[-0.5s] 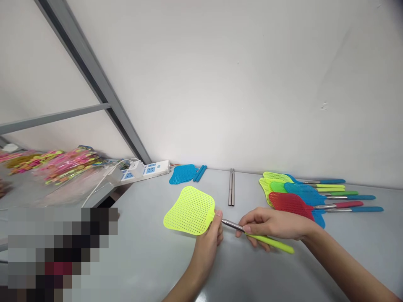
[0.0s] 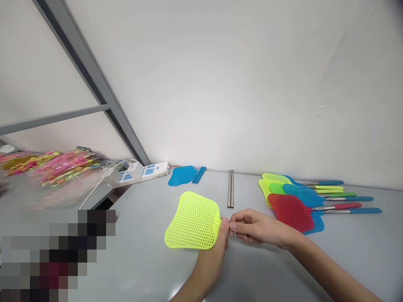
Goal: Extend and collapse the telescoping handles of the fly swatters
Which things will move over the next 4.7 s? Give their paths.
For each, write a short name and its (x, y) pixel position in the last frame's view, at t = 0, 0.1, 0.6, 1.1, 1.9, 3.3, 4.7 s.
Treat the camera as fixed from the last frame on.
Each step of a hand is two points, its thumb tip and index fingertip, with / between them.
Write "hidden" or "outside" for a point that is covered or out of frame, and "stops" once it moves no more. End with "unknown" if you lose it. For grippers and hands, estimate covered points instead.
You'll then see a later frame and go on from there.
neon yellow telescoping fly swatter: (214, 223) (214, 222) (215, 221) (213, 219) (203, 216) (206, 224) (197, 213)
right hand: (231, 226)/(235, 239) (231, 225)/(234, 239) (237, 222)/(240, 239) (242, 224)/(246, 240) (237, 224)/(245, 243) (231, 228)/(245, 251) (228, 225)/(238, 244)

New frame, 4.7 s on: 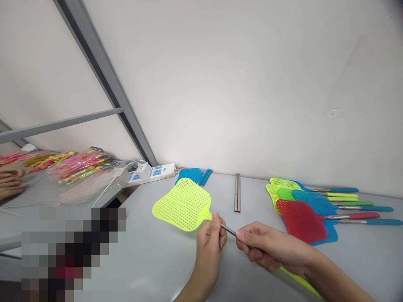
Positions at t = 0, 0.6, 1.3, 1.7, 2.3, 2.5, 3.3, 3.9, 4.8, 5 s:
neon yellow telescoping fly swatter: (205, 215) (206, 214) (206, 205) (204, 201) (196, 199) (193, 198) (196, 208) (193, 215) (187, 222) (187, 222)
left hand: (218, 214)/(222, 237) (219, 215)/(224, 233) (222, 213)/(233, 231) (217, 208)/(224, 225) (208, 203)/(215, 219) (206, 201)/(211, 216) (218, 210)/(218, 225) (215, 208)/(216, 226) (209, 215)/(205, 234) (209, 215)/(204, 233)
right hand: (237, 229)/(247, 249) (239, 232)/(251, 252) (233, 228)/(236, 248) (232, 228)/(240, 244) (234, 229)/(244, 246) (234, 229)/(245, 246) (250, 231)/(263, 249) (241, 234)/(252, 254) (230, 244)/(243, 257) (230, 242)/(242, 256)

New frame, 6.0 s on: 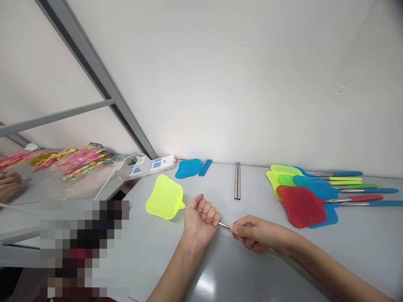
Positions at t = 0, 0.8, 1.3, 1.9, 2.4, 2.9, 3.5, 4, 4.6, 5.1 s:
neon yellow telescoping fly swatter: (180, 204) (192, 197) (193, 196) (195, 196) (194, 190) (194, 191) (195, 191) (197, 192) (196, 193) (192, 197)
left hand: (204, 197)/(198, 213) (220, 201)/(226, 206) (234, 207)/(237, 211) (238, 210)/(242, 210) (237, 208)/(241, 206) (235, 207)/(240, 205) (229, 204)/(239, 202) (218, 200)/(227, 198) (213, 198)/(224, 195) (232, 206)/(237, 205)
right hand: (231, 227)/(245, 239) (242, 212)/(248, 234) (243, 211)/(245, 234) (246, 212)/(248, 233) (248, 210)/(248, 228) (252, 214)/(254, 228) (253, 213)/(257, 227) (252, 212)/(257, 227) (252, 213)/(255, 227) (251, 215)/(255, 230)

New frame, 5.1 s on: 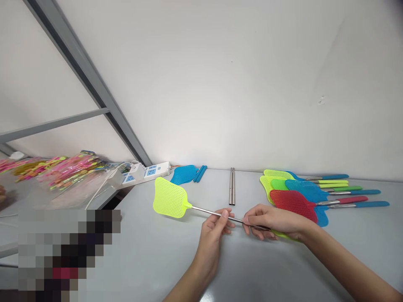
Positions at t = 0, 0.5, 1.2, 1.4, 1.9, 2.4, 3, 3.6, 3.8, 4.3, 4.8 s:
neon yellow telescoping fly swatter: (186, 205) (180, 217) (182, 214) (182, 216) (179, 217) (180, 226) (186, 202) (185, 204) (186, 203) (189, 193) (186, 199)
left hand: (227, 212)/(232, 211) (241, 224)/(241, 244) (240, 221)/(231, 234) (240, 220)/(230, 232) (234, 217)/(228, 229) (232, 218)/(230, 236) (246, 213)/(247, 228) (244, 213)/(242, 224) (244, 207)/(236, 222) (242, 203)/(239, 222) (241, 204)/(238, 224)
right hand: (245, 221)/(250, 236) (243, 228)/(247, 245) (246, 224)/(257, 240) (248, 223)/(258, 239) (253, 222)/(263, 236) (253, 223)/(262, 239) (248, 220)/(257, 234) (242, 215)/(248, 228) (242, 212)/(250, 229) (245, 213)/(248, 226) (243, 214)/(246, 229)

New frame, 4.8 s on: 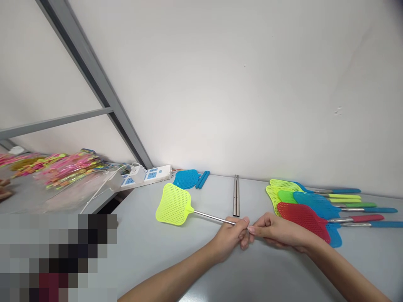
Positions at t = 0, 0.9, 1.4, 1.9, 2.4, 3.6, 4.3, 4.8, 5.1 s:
left hand: (249, 217)/(244, 240) (247, 216)/(241, 240) (247, 215)/(239, 236) (245, 215)/(243, 240) (243, 213)/(241, 235) (244, 213)/(243, 241) (242, 212)/(239, 236) stops

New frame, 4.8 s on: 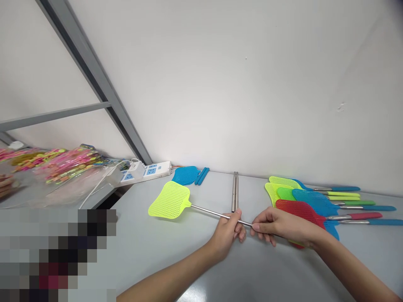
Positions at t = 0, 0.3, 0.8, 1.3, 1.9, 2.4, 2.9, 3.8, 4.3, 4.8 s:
neon yellow telescoping fly swatter: (186, 204) (186, 204) (190, 198) (185, 211) (185, 201) (178, 193) (180, 187) stops
left hand: (239, 208)/(235, 230) (238, 208)/(236, 229) (242, 212)/(238, 236) (240, 230)/(242, 233) (245, 230)/(233, 227) (243, 219)/(230, 215) (243, 213)/(225, 210) (235, 209)/(218, 206) (232, 206)/(216, 203) (228, 205)/(213, 204)
right hand: (254, 228)/(256, 241) (252, 227)/(255, 240) (250, 224)/(257, 237) (247, 231)/(265, 238) (258, 229)/(263, 247) (258, 221)/(262, 238) (263, 217)/(276, 231) (265, 214)/(277, 229) (268, 215)/(280, 229) (269, 216)/(283, 230)

